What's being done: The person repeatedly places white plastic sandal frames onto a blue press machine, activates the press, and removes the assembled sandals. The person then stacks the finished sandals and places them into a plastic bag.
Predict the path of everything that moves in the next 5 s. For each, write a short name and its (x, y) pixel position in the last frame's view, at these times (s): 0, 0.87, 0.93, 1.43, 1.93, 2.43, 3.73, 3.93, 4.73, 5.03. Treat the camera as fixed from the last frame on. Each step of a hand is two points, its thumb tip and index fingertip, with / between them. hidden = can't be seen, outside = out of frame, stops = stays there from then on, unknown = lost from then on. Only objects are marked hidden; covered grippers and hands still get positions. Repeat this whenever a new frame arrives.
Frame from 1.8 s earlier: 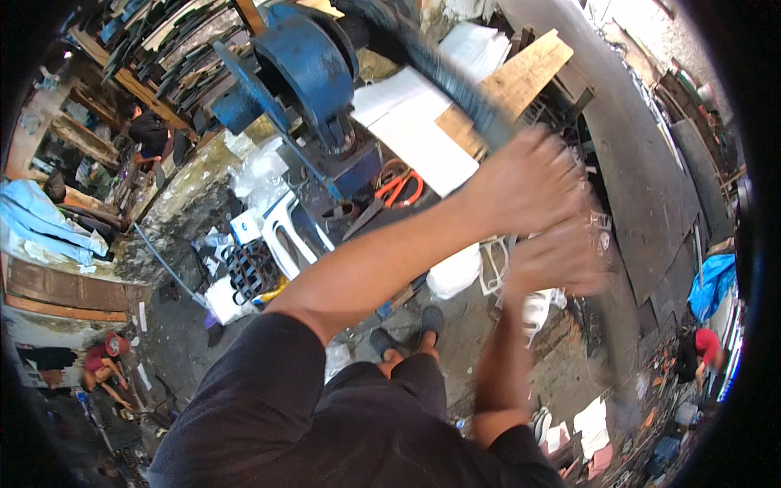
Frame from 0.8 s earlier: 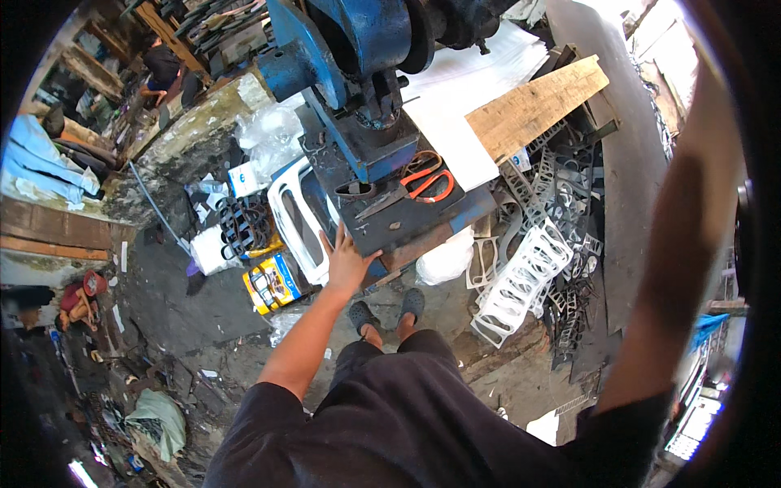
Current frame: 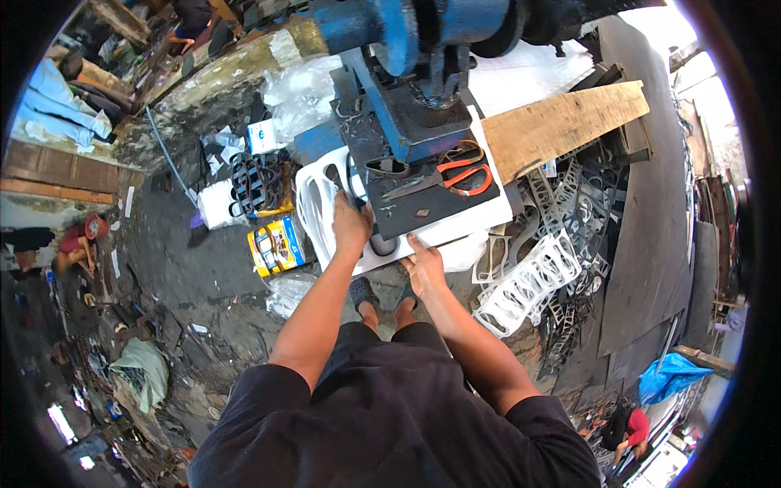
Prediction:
blue sole-shaped cutting die: (372, 226) (337, 217) (334, 218) (362, 207) (436, 277) (444, 294) (503, 232) (478, 274) (360, 190) (363, 193)
stack of white sheets with cutouts: (344, 213) (324, 211) (321, 213) (330, 199) (343, 212) (343, 212) (337, 198) (346, 196) (332, 209) (335, 206)
white sole-shaped cutout: hidden (334, 202) (331, 205) (358, 208) (451, 260) (460, 277) hidden hidden hidden hidden
left hand: (369, 207)/(343, 196) (328, 205)/(347, 206) (331, 205)/(350, 206) (333, 191)/(328, 195) (430, 302)/(426, 253) (448, 312)/(441, 271) (362, 190)/(365, 195) (369, 191)/(373, 195) (345, 214)/(351, 211) (349, 212)/(355, 211)
right hand: (411, 237)/(409, 235) (341, 227)/(369, 205) (328, 192)/(360, 163) (384, 192)/(406, 161) (446, 271)/(458, 256) (478, 268)/(488, 258) (506, 253)/(524, 212) (523, 274)/(475, 246) (366, 201)/(358, 208) (368, 221)/(366, 227)

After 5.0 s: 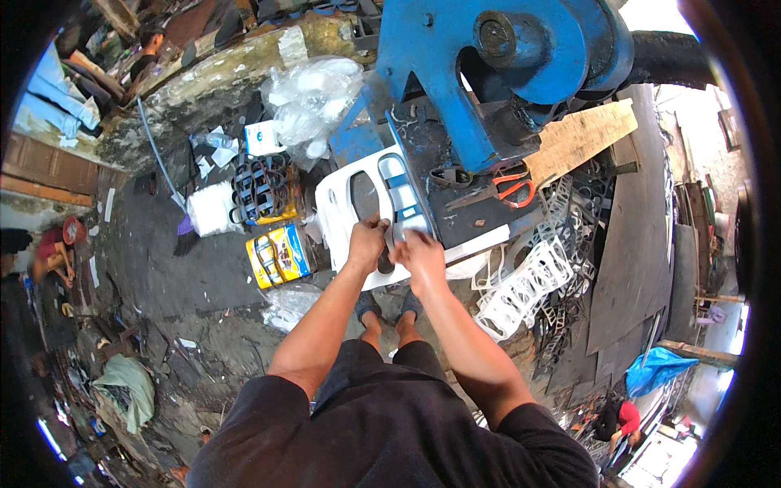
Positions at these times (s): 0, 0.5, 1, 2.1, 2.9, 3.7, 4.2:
stack of white sheets with cutouts: (369, 213) (379, 212) (384, 222) (385, 225) (394, 218) (395, 214) (392, 196)
left hand: (387, 220)/(391, 219) (406, 198)/(408, 195) (391, 163)/(389, 147) (391, 144)/(393, 137) (385, 157)/(384, 151) (393, 147)/(405, 160) (385, 133)/(410, 140)
right hand: (414, 229)/(408, 235) (471, 235)/(467, 238) (423, 247)/(452, 239) (447, 259)/(471, 243) (464, 248)/(469, 244) (469, 235)/(464, 236) (476, 225)/(471, 222)

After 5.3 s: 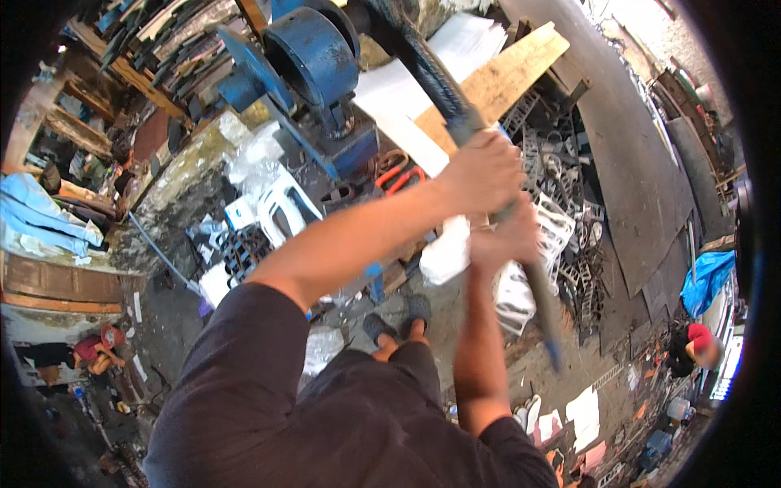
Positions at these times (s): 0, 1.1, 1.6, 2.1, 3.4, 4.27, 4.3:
long dark metal press lever: (467, 128) (394, 10) outside stops
blue sole-shaped cutting die: hidden hidden (375, 249) (352, 250) (312, 236) (438, 287) (442, 286)
stack of white sheets with cutouts: (287, 210) (302, 235) (327, 253) (331, 254) (308, 248) (314, 245) (314, 245)
white sole-shaped cutout: hidden hidden hidden (357, 255) (318, 238) (448, 270) (451, 269)
left hand: (517, 188)/(503, 181) (372, 271)/(351, 260) (361, 275)/(348, 263) (336, 222)/(333, 234) (308, 221)/(309, 227) (446, 305)/(432, 266) (447, 303)/(433, 266)
right hand: (482, 207)/(524, 195) outside (402, 251)/(404, 250) (381, 260)/(382, 257) (328, 210)/(327, 181) (451, 275)/(450, 268) (456, 272)/(458, 264)

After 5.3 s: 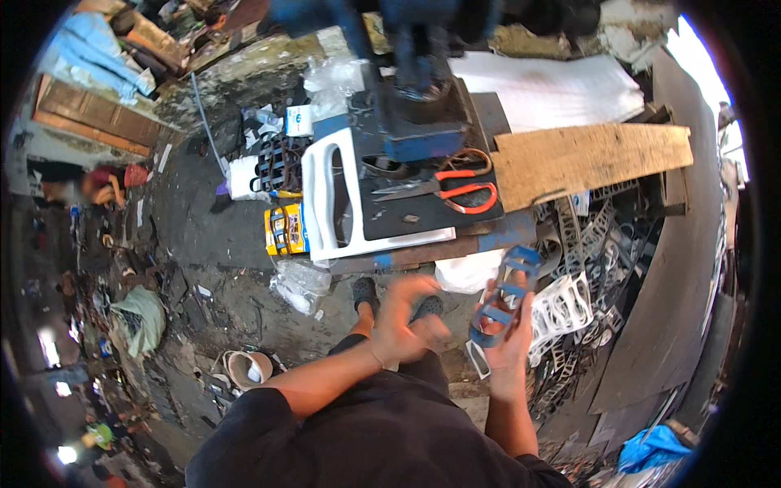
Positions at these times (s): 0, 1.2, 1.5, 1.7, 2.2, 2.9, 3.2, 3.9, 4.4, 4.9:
blue sole-shaped cutting die: (504, 296) (353, 191) (358, 190) (359, 190) (373, 198) hidden hidden hidden hidden hidden
left hand: (436, 311)/(426, 278) (345, 207)/(357, 200) (349, 205)/(358, 200) (349, 205)/(357, 200) (352, 194)/(360, 191) (367, 132)/(371, 128) (370, 146)/(374, 136) (368, 156)/(377, 133) (366, 166)/(373, 165) (354, 159)/(372, 166)
right hand: (530, 298)/(518, 277) (343, 230)/(353, 207) (344, 227)/(355, 204) (346, 225)/(357, 203) (406, 262)/(409, 267) (394, 250)/(399, 240) (387, 247)/(404, 240) (389, 241)/(422, 238) (427, 245)/(428, 243) (435, 242)/(431, 241)

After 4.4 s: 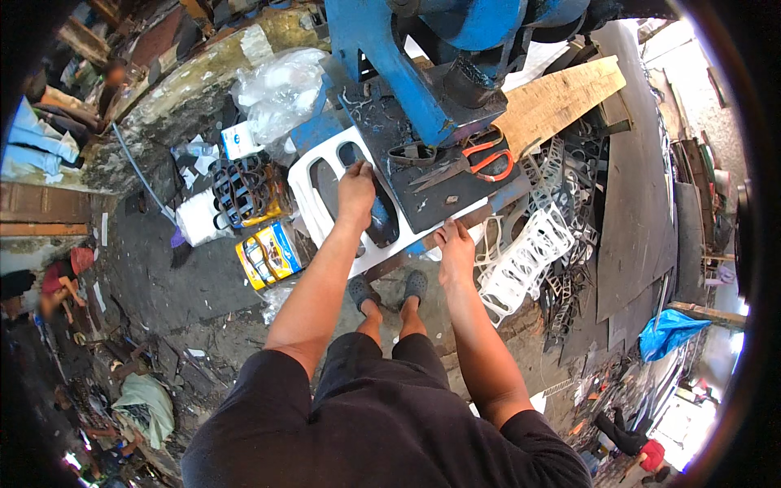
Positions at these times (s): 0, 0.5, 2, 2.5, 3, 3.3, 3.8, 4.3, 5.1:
long dark metal press lever: (632, 9) (632, 9) (625, 158) (646, 118) (666, 59) hidden hidden hidden hidden
blue sole-shaped cutting die: hidden hidden hidden hidden hidden hidden (383, 206) (373, 210) (382, 230)
stack of white sheets with cutouts: (351, 205) (354, 201) (462, 213) (462, 213) (462, 213) (348, 190) (350, 217) (361, 217) (356, 222)
left hand: (364, 161)/(368, 159) (351, 158)/(368, 161) (634, 209)/(626, 197) unknown
right hand: (448, 222)/(443, 220) (452, 217)/(445, 217) (635, 222)/(651, 226) unknown

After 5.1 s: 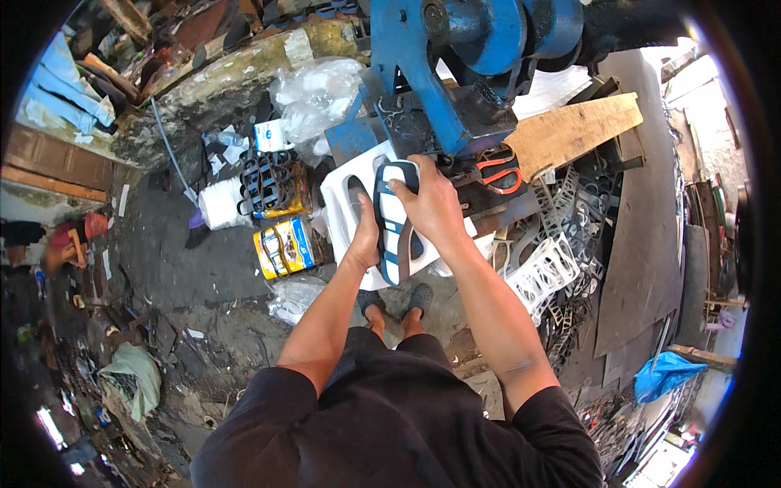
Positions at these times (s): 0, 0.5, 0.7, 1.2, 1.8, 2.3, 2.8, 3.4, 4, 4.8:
blue sole-shaped cutting die: (395, 222) (465, 255) (470, 265) (461, 279) (444, 256) (448, 245) (485, 260) (430, 273) (371, 213) (378, 230)
stack of white sheets with cutouts: (372, 217) (368, 218) (376, 223) (376, 223) (376, 223) (376, 223) (366, 215) (366, 223) (347, 224) (357, 229)
white sole-shaped cutout: (393, 212) (466, 251) (468, 266) (465, 266) (473, 247) (466, 255) stops
left hand: (366, 193)/(394, 197) (391, 202)/(367, 201) (456, 279)/(429, 216) (456, 302)/(452, 255) (455, 274)/(443, 236) (469, 262)/(438, 237) (383, 217)/(347, 212) (414, 213)/(389, 206) (359, 219)/(353, 203) (356, 162)/(351, 172)
right hand: (397, 188)/(420, 158) (497, 238)/(514, 215) (492, 252)/(505, 234) (483, 267)/(480, 258) (505, 244)/(518, 235) (463, 273)/(488, 241) (485, 266)/(499, 239) (458, 277)/(456, 295) (381, 222)/(374, 232) (399, 273)/(398, 264)

